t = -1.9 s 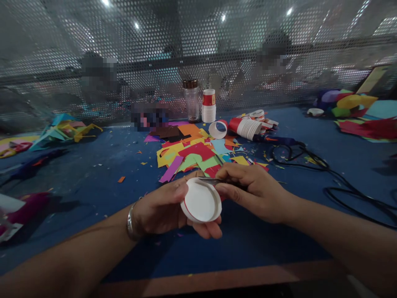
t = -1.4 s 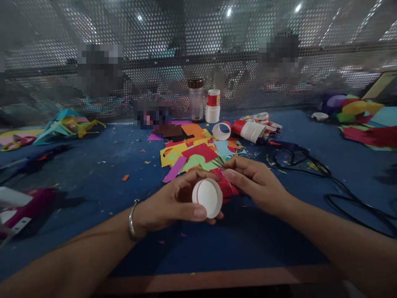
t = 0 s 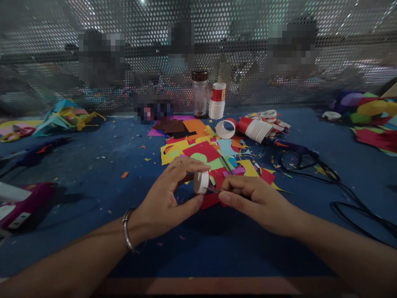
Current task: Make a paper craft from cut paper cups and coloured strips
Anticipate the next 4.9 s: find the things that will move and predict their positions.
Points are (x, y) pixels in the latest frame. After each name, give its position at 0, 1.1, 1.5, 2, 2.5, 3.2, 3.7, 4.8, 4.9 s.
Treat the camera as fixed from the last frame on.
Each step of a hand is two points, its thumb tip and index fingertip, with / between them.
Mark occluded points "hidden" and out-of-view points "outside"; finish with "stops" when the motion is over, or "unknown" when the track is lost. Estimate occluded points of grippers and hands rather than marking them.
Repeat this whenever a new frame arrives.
white cut paper cup base: (202, 182) (202, 182) (203, 183) (191, 181) (204, 212) (206, 216) (200, 195) (205, 208) (205, 208)
small metal snips: (215, 190) (217, 187) (218, 190) (222, 184) (224, 192) (227, 200) (219, 190) (222, 200) (222, 200)
left hand: (203, 197)/(212, 172) (204, 194)/(214, 171) (201, 196)/(217, 173) (199, 180)/(205, 181) (219, 214)/(213, 213) (218, 214)/(208, 229) (211, 193)/(202, 206) (209, 205)/(200, 220) (210, 205)/(198, 219)
right hand: (215, 194)/(227, 207) (219, 189)/(231, 203) (218, 194)/(232, 206) (220, 189)/(231, 199) (212, 199)/(221, 205) (212, 209)/(223, 212) (217, 198)/(222, 202) (215, 209)/(224, 212) (215, 209)/(225, 211)

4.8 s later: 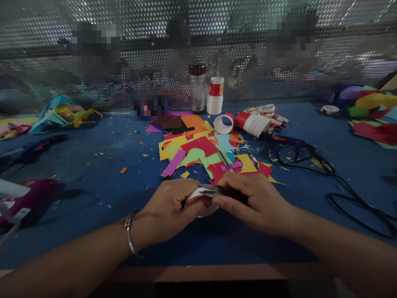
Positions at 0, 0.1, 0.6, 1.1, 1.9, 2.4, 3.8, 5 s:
white cut paper cup base: (202, 199) (202, 200) (200, 200) (195, 192) (205, 194) (206, 192) (195, 173) (197, 174)
small metal snips: (218, 191) (219, 191) (216, 190) (217, 172) (223, 178) (225, 177) (214, 177) (210, 186)
left hand: (206, 197)/(197, 211) (207, 197)/(195, 210) (209, 199)/(192, 212) (208, 195)/(200, 199) (212, 203)/(202, 189) (210, 215)/(198, 188) (208, 191)/(196, 162) (204, 189)/(200, 162)
right hand: (211, 200)/(220, 204) (212, 200)/(221, 203) (210, 198)/(221, 203) (215, 175)/(227, 188) (211, 186)/(224, 190) (210, 188)/(222, 189) (214, 180)/(217, 188) (210, 191)/(220, 201)

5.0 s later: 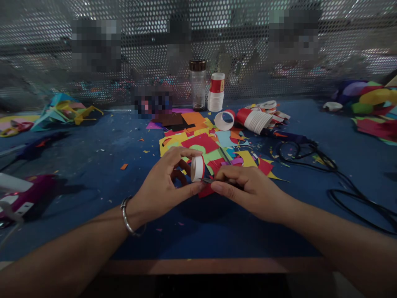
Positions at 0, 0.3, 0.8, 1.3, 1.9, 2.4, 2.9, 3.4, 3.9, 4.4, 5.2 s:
white cut paper cup base: (197, 169) (196, 168) (198, 170) (197, 170) (206, 194) (207, 197) (209, 200) (208, 188) (203, 183) (206, 186) (205, 191)
small metal snips: (210, 180) (211, 175) (210, 177) (212, 173) (223, 173) (224, 174) (224, 171) (226, 172) (217, 180) (221, 184) (219, 184)
left hand: (205, 183)/(200, 158) (201, 182)/(200, 157) (195, 182)/(206, 161) (205, 182)/(203, 157) (214, 174)/(213, 200) (218, 182)/(214, 204) (216, 197)/(211, 202) (206, 188)/(210, 193) (200, 181)/(206, 186) (198, 191)/(205, 198) (201, 191)/(199, 200)
right hand: (210, 186)/(220, 196) (212, 180)/(222, 190) (212, 180)/(226, 193) (212, 178)/(227, 189) (211, 180)/(221, 185) (213, 182)/(221, 188) (208, 182)/(218, 188) (211, 180)/(220, 184) (211, 189)/(217, 184) (209, 194)/(221, 193) (209, 191)/(225, 195)

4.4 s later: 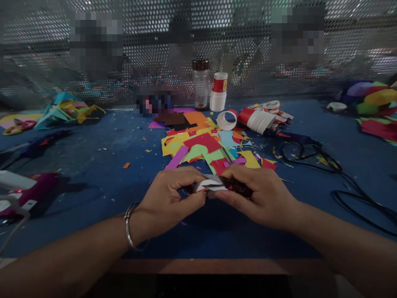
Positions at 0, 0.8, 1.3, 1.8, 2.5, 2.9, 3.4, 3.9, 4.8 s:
white cut paper cup base: (210, 185) (208, 191) (207, 192) (202, 186) stops
small metal snips: (225, 184) (223, 184) (220, 181) (223, 163) (222, 166) (222, 163) (218, 165) (214, 170) (222, 167)
purple paper strip: (177, 158) (177, 158) (177, 158) (177, 158) (183, 159) (186, 157) (194, 154) (197, 156) (197, 161)
left hand: (202, 190)/(209, 198) (205, 191)/(203, 200) (210, 188)/(205, 198) (208, 184)/(206, 173) (184, 168)/(178, 152) (185, 156)/(180, 155) (197, 156)/(189, 159) (197, 158)/(195, 162) (201, 162)/(196, 164)
right hand: (213, 194)/(225, 193) (213, 191)/(228, 195) (214, 188)/(226, 195) (219, 168)/(233, 181) (218, 171)/(232, 179) (217, 170)/(229, 178) (212, 170)/(224, 181) (212, 171)/(226, 181) (215, 172)/(236, 186)

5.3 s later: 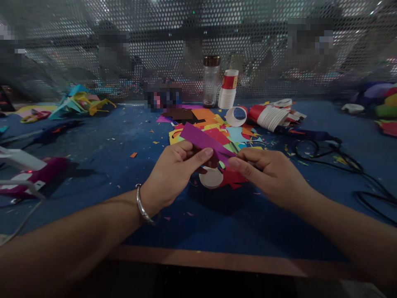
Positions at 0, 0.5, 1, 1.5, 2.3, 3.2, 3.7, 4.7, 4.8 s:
purple paper strip: (208, 144) (209, 145) (209, 145) (209, 146) (214, 146) (212, 145) (213, 147) (222, 157) (221, 157)
left hand: (220, 149)/(213, 157) (221, 152)/(220, 163) (221, 153)/(221, 164) (222, 156)/(221, 164) (227, 155)/(225, 160) (220, 155)/(217, 158) (232, 160)/(224, 164) (229, 159)/(223, 163) (223, 156)/(219, 157)
right hand: (227, 158)/(250, 178) (223, 158)/(249, 178) (223, 159)/(248, 179) (222, 159)/(245, 180) (225, 157)/(235, 177) (223, 154)/(239, 174) (221, 158)/(230, 177) (224, 159)/(235, 177) (224, 158)/(235, 177)

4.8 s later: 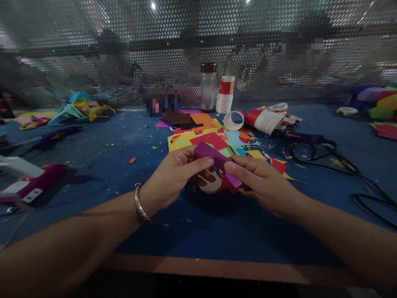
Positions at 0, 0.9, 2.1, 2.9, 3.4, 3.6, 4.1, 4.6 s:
purple paper strip: (218, 163) (219, 163) (223, 167) (227, 170) (230, 171) (230, 171) (235, 177) (239, 179)
left hand: (220, 161)/(217, 162) (219, 160)/(216, 165) (217, 161)/(214, 168) (222, 164)/(218, 172) (219, 160)/(216, 169) (221, 161)/(217, 169) (225, 164)/(221, 173) (226, 164)/(220, 177)

